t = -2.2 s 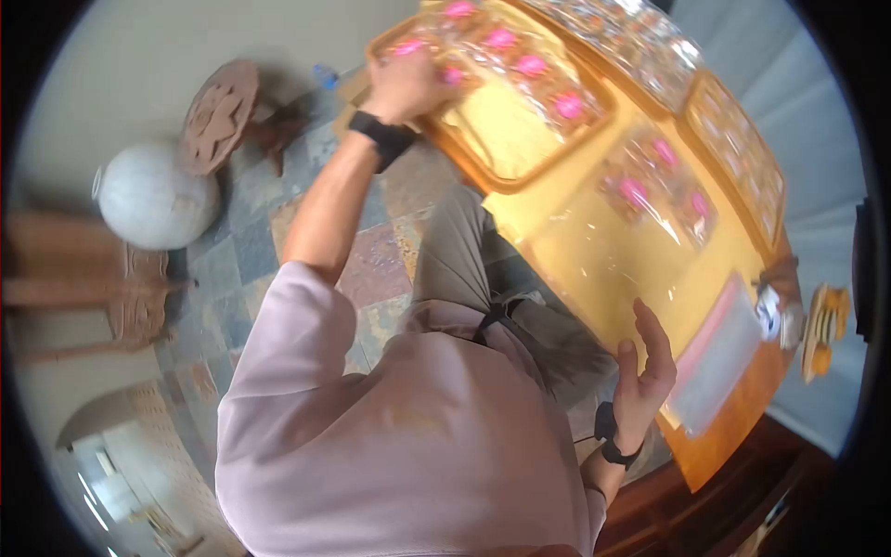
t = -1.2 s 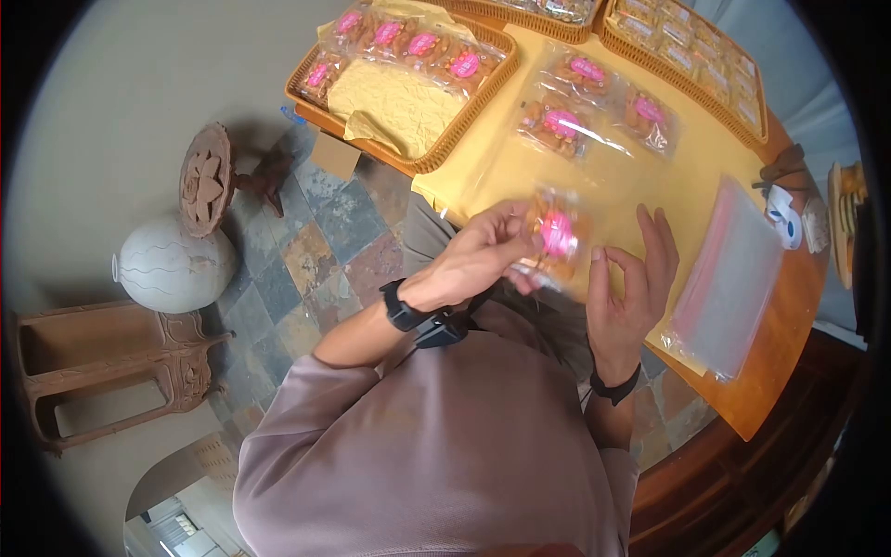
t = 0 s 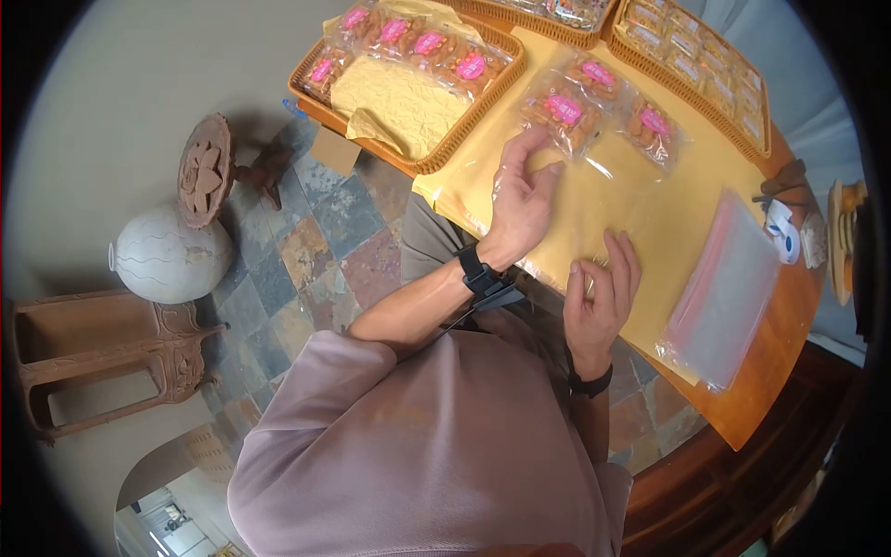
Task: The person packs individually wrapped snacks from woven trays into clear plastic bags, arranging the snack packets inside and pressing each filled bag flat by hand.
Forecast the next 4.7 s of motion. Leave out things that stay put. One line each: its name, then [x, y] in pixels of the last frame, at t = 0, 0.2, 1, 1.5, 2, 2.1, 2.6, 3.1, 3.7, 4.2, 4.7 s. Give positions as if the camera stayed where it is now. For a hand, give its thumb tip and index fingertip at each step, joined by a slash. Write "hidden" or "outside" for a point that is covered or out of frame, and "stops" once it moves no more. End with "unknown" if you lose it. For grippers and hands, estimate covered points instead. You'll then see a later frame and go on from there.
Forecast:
pink-label snack packet: [322, 70] [322, 70] [322, 70] [322, 70] [322, 70] [322, 70] [322, 70] [331, 63] [341, 69] [411, 214] [538, 236]
left hand: [553, 167]/[542, 135] [551, 219]/[555, 187] [196, 247]/[151, 160] [101, 216]/[55, 140] [440, 362]/[454, 368] [441, 359]/[455, 367] [446, 289]/[455, 290] [334, 66]/[325, 61] [343, 77]/[327, 71] [392, 192]/[399, 194] [519, 228]/[518, 225]

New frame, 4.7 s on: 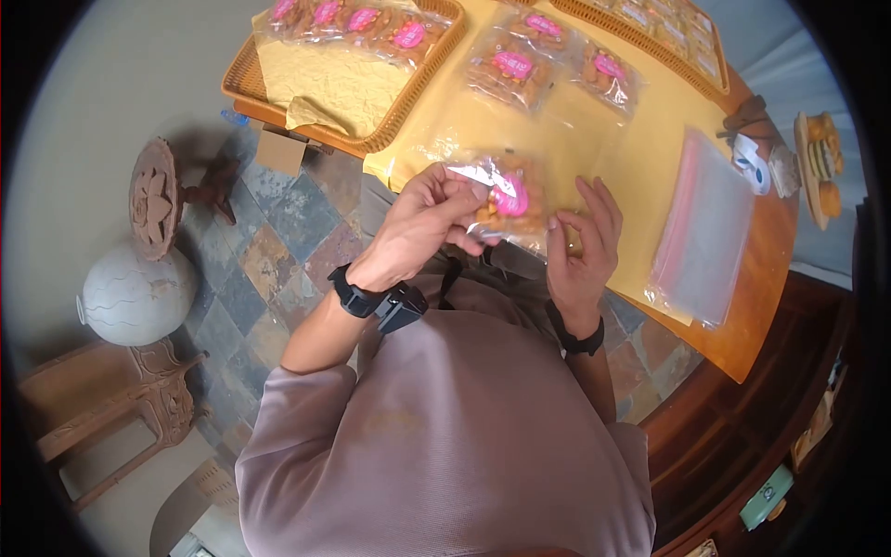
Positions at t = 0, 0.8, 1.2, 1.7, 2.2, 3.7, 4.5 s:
pink-label snack packet: [505, 196] [520, 165] [488, 172] [553, 160] [579, 154] [594, 115] [594, 115]
pink-label snack packet: [326, 14] [326, 14] [326, 14] [326, 14] [326, 14] [323, 13] [389, 183]
left hand: [485, 190]/[482, 188] [503, 193]/[492, 186] [470, 201]/[458, 194] [528, 220]/[523, 188] [536, 196]/[534, 159] [322, 18]/[314, 19] [374, 166]/[384, 161]
right hand: [557, 221]/[563, 215] [556, 216]/[576, 204] [556, 208]/[572, 201] [563, 219]/[568, 221] [561, 221]/[565, 221] [570, 216]/[584, 208] [568, 217]/[583, 213]

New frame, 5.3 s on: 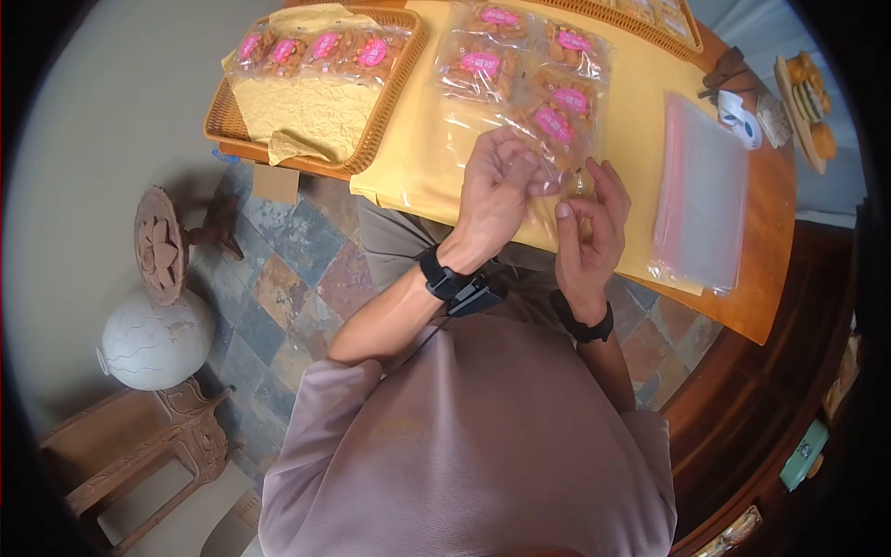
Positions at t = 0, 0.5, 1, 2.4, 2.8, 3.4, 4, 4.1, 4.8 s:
pink-label snack packet: [548, 131] [569, 96] stops
clear plastic bag: [511, 118] [518, 117] [519, 118] [511, 116] [508, 123] [509, 103] [503, 123] [502, 121] [519, 67]
left hand: [532, 149]/[529, 136] [550, 129]/[562, 122] [556, 192]/[560, 142] unknown
right hand: [564, 202]/[569, 204] [563, 203]/[570, 202] [566, 203]/[573, 197] [568, 203]/[570, 190] [576, 202]/[574, 191] [577, 198]/[578, 188] [577, 203]/[578, 193] [577, 201]/[579, 191] [572, 203]/[577, 186]

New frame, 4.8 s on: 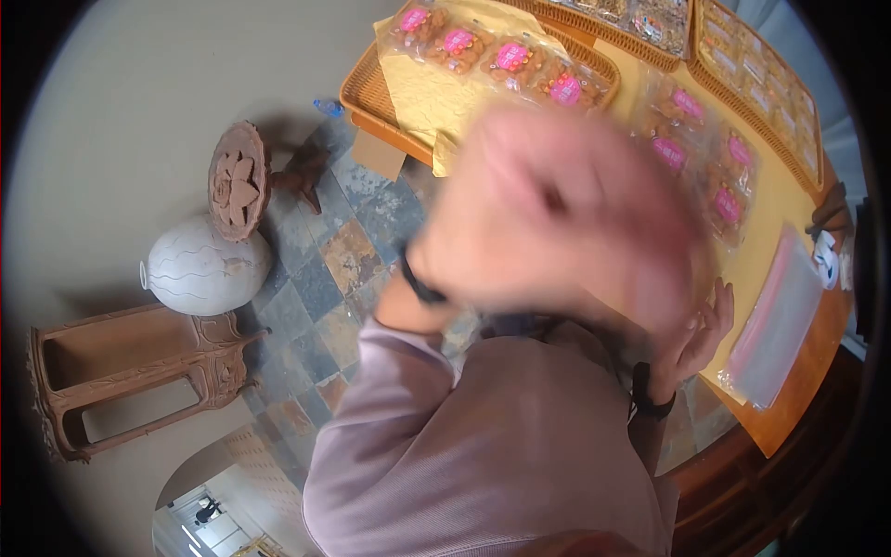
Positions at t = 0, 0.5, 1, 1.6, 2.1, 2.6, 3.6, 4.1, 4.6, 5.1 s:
pink-label snack packet: [414, 22] [422, 22] [477, 138] [661, 296] [633, 280] [639, 286] [638, 297] [653, 312] [626, 235] [640, 212]
clear plastic bag: [695, 170] [674, 208] [676, 220] [678, 235] [673, 230] [670, 228] [658, 231] [664, 241] [662, 234] [662, 228]
left hand: [623, 112]/[622, 125] [442, 22]/[417, 26] [472, 113]/[489, 108] [621, 358]/[646, 320] [617, 348]/[635, 301] [618, 351]/[643, 308] [611, 352]/[640, 319] [612, 363]/[647, 336] [636, 345]/[651, 282] [641, 310]/[640, 238]
right hand: [694, 314]/[702, 298] [675, 306]/[705, 302] [678, 307]/[701, 307] [682, 312]/[700, 311] [682, 299]/[702, 289] [688, 297]/[709, 288] [690, 293]/[712, 289] [700, 288]/[722, 280] [696, 286]/[725, 280] [699, 289]/[732, 279]

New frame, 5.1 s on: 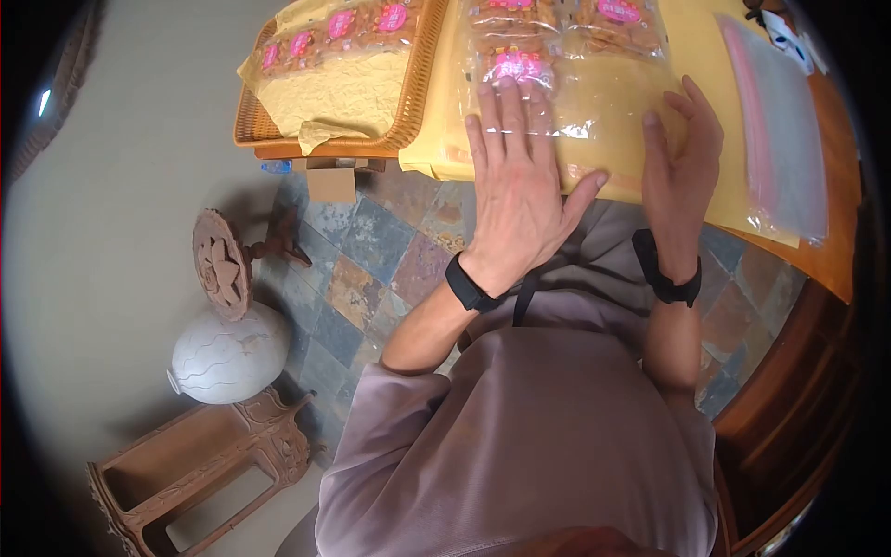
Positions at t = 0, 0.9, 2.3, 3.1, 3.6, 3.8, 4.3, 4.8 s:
pink-label snack packet: [299, 46] [302, 48] [607, 149] [621, 100] [624, 89] stops
left hand: [598, 180]/[535, 96] [315, 44]/[303, 55] [569, 189]/[573, 176] [620, 191]/[609, 123] [594, 165]/[586, 96] [592, 159]/[555, 80] [590, 149]/[541, 49] [627, 186]/[612, 73]
right hand: [652, 116]/[684, 83] [645, 122]/[682, 82] [667, 124]/[677, 101] [667, 126]/[670, 114] [656, 134]/[662, 115] [645, 136]/[652, 112] stops

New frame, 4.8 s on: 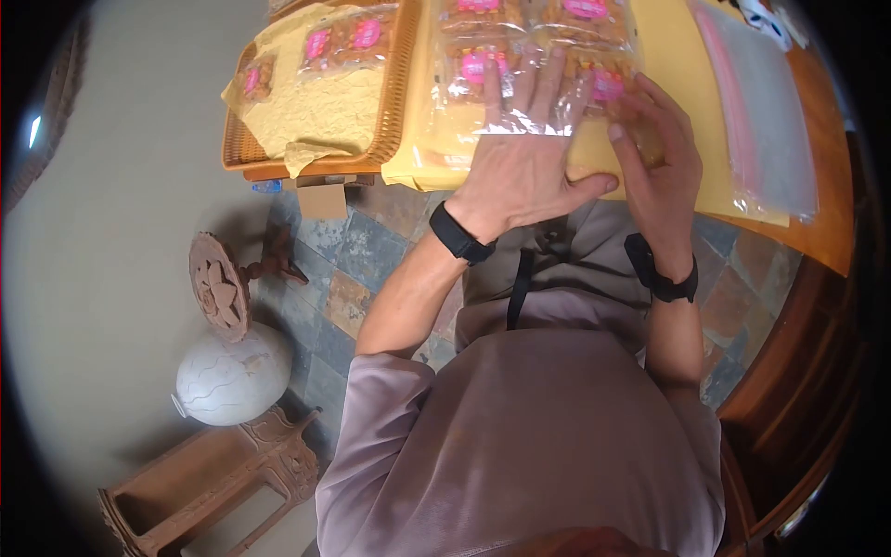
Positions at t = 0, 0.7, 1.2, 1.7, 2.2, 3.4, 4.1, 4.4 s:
pink-label snack packet: [317, 45] [326, 42] [294, 55] [494, 217] [505, 123] [481, 53] stops
clear plastic bag: [536, 74] [525, 58] [529, 60] [530, 70] stops
left hand: [608, 181]/[584, 70] [322, 38]/[298, 53] [301, 58]/[297, 69] [470, 220]/[480, 194] [499, 155]/[486, 138] [511, 142]/[497, 117] [361, 27]/[319, 28] [349, 34]/[340, 44]

